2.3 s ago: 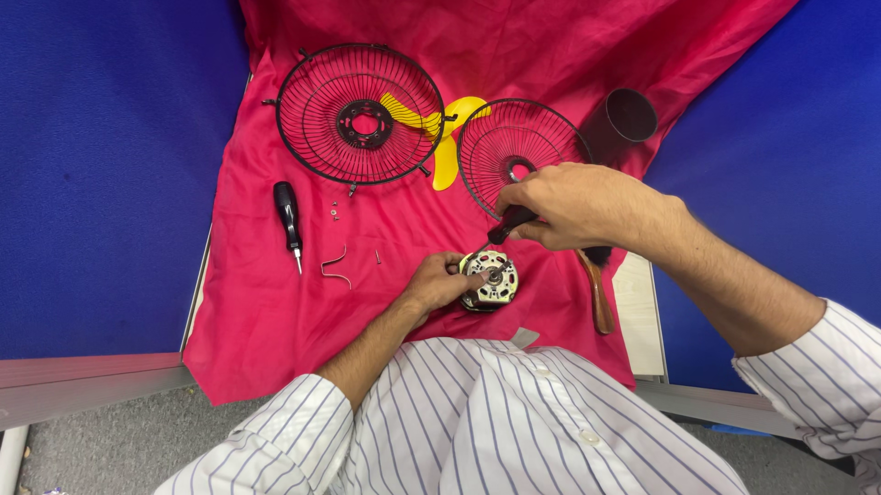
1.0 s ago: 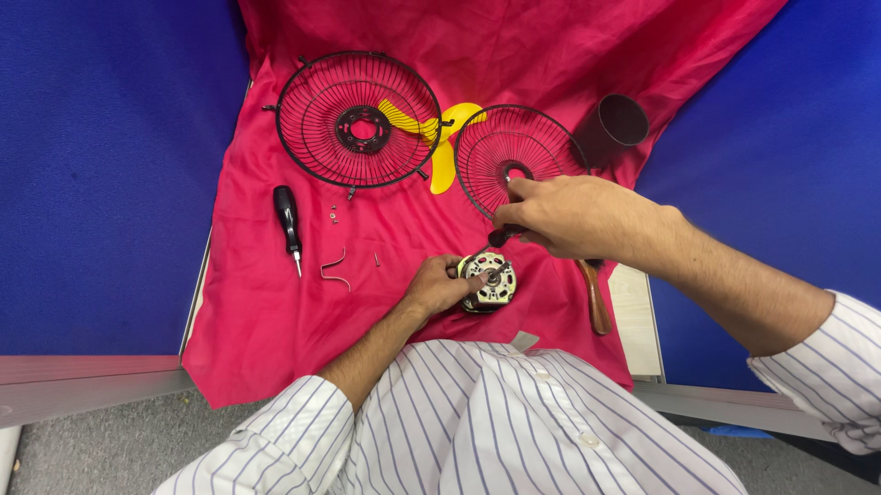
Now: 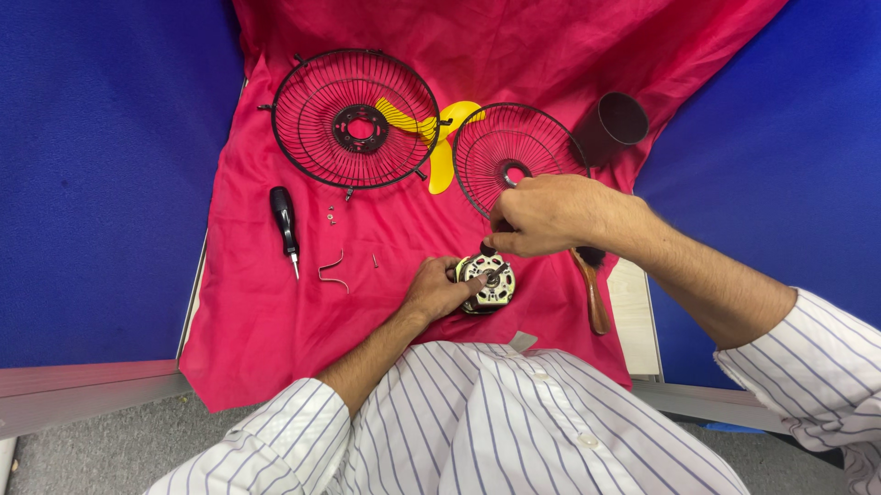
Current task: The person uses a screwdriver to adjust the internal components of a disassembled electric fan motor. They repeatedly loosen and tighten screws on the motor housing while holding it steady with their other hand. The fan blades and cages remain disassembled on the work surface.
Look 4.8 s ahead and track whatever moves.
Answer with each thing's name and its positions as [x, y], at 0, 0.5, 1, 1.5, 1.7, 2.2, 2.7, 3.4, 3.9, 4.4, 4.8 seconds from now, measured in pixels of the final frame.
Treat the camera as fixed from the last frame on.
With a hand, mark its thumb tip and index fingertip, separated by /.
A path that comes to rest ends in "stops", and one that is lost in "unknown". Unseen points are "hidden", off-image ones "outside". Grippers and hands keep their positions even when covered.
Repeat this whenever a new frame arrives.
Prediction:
long-shaft screwdriver with black handle: [493, 239] [499, 240] [499, 236] [491, 239] [497, 238] [483, 236] [486, 244] [483, 251] [451, 282] [478, 241] [518, 233]
right hand: [496, 245]/[508, 237] [506, 257]/[490, 227] [508, 252]/[490, 239] [494, 234]/[494, 229] [498, 226]/[503, 221] [446, 237]/[447, 246] [455, 229]/[491, 257] [452, 250]/[500, 258] [390, 235]/[427, 269] [488, 153]/[485, 206] [573, 158]/[564, 210]

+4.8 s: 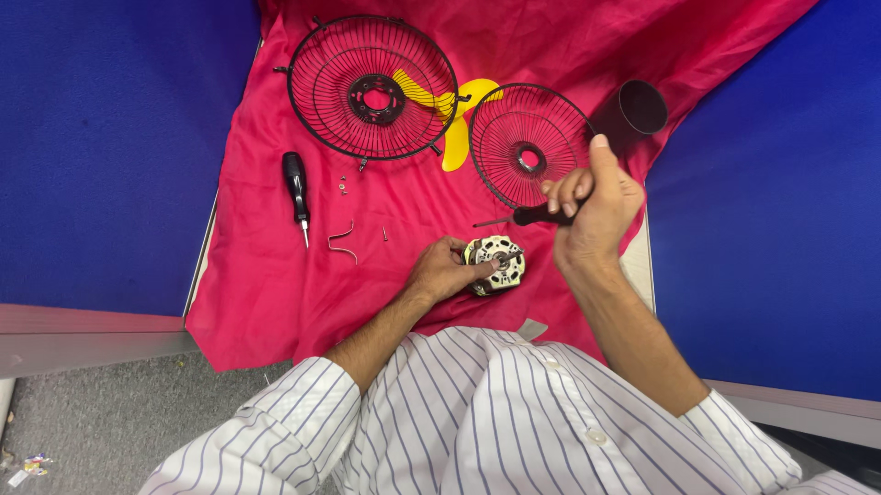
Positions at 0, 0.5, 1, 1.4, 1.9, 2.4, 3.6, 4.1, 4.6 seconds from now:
long-shaft screwdriver with black handle: [537, 214] [580, 239] [579, 237] [556, 234] [547, 238] [543, 233] [542, 228] [538, 226] [520, 225]
left hand: [496, 267]/[466, 251] [487, 259]/[453, 264] [494, 254]/[466, 228] [502, 260]/[490, 245] [506, 262]/[495, 263] [507, 263]/[493, 262] [510, 261]/[496, 255] stops
right hand: [604, 139]/[588, 194] [596, 172]/[582, 215] [630, 176]/[601, 220] [616, 169]/[588, 217] [596, 172]/[573, 222] [590, 161]/[569, 209] [598, 157]/[576, 210] [582, 155]/[568, 208] [522, 177]/[540, 222]

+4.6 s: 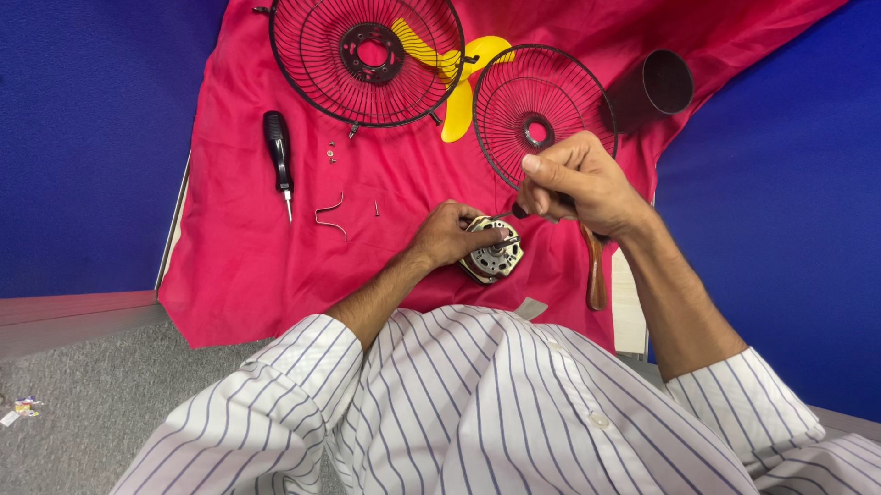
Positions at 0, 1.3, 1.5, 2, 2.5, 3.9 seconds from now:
long-shaft screwdriver with black handle: [524, 208] [542, 201] [540, 196] [539, 187] [602, 219] [539, 204]
left hand: [505, 235]/[497, 235] [509, 239]/[486, 236] [507, 237]/[487, 238] [505, 237]/[481, 234] [497, 239]/[489, 222] [489, 251]/[480, 221]
right hand: [531, 154]/[546, 205] [549, 150]/[554, 153] [528, 199]/[546, 156] [534, 168]/[553, 171] [610, 214]/[621, 199] [532, 206]/[543, 183]

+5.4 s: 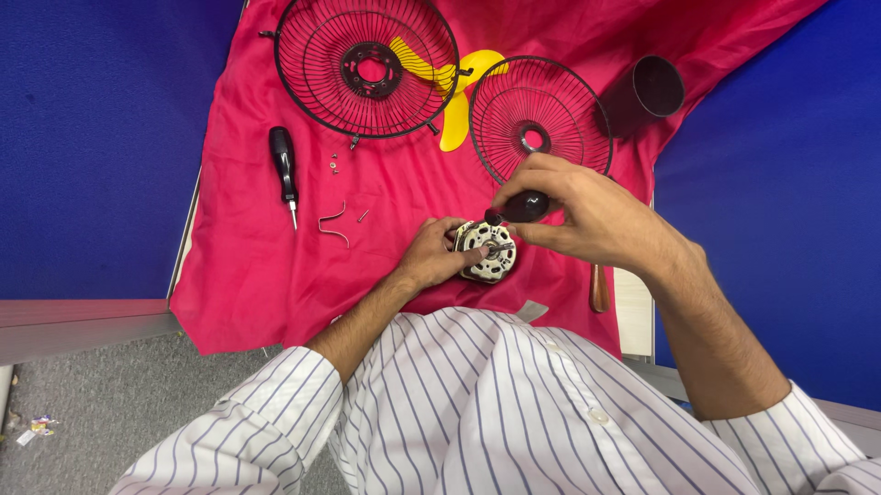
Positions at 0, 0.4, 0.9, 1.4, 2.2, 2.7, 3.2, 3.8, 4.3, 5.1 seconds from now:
long-shaft screwdriver with black handle: [512, 210] [514, 198] [521, 197] [609, 204] [547, 204] [549, 206] [548, 208] [536, 204] [517, 199] [525, 191]
left hand: [485, 253]/[474, 230] [483, 251]/[472, 230] [488, 251]/[465, 232] [481, 271]/[434, 271] [499, 268]/[483, 247] [499, 274]/[475, 239] [501, 270]/[475, 238] [502, 268]/[473, 231] stops
right hand: [519, 235]/[501, 203] [530, 214]/[518, 185] [521, 177]/[542, 174] [622, 198]/[628, 186] [549, 203]/[557, 187] [550, 206]/[560, 187] [550, 209]/[559, 191] [534, 219]/[534, 186] [516, 218]/[523, 188] [525, 178]/[562, 179]

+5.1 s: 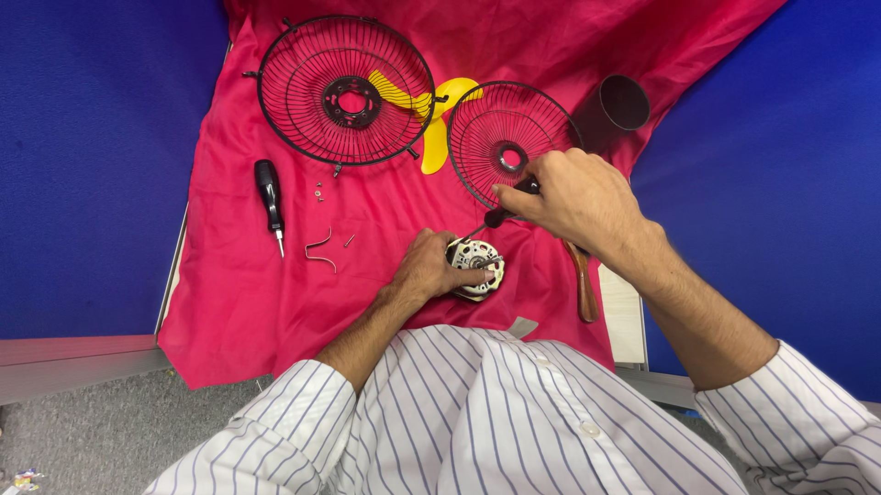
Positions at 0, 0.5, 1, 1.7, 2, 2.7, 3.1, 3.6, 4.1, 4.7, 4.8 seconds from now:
right hand: [502, 198]/[538, 197] [508, 187]/[548, 200] [512, 223]/[513, 194] [532, 232]/[512, 211] [532, 231]/[507, 209] [501, 222]/[518, 216] [502, 204]/[526, 215] [500, 204]/[528, 219] [528, 240]/[511, 209] [518, 240]/[501, 219] [515, 238]/[504, 219]

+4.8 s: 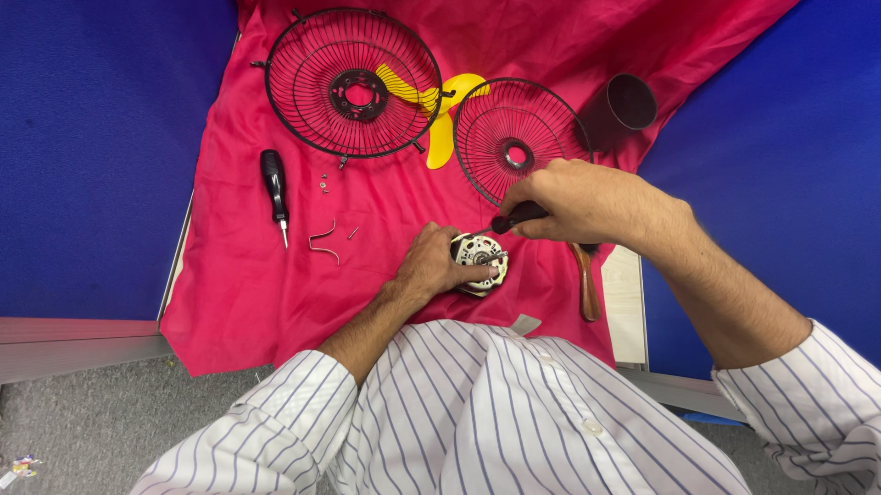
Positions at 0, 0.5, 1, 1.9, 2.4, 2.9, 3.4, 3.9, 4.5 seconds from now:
long-shaft screwdriver with black handle: [511, 219] [514, 221] [508, 240] [537, 250] [516, 232] [517, 219] [519, 230] [507, 233] [507, 233]
left hand: [493, 277]/[457, 242] [495, 278]/[458, 245] [494, 279]/[457, 241] [483, 268]/[453, 229] [394, 227]/[394, 209] [362, 235]/[368, 210] [365, 242]/[374, 217] [363, 255]/[373, 224] [464, 247]/[464, 219]
right hand: [520, 234]/[509, 214] [509, 210]/[529, 220] [507, 214]/[542, 229] [541, 271]/[536, 258] [525, 270]/[526, 242] [521, 275]/[522, 246] [518, 270]/[528, 243] [523, 272]/[535, 244] [475, 263]/[482, 233]

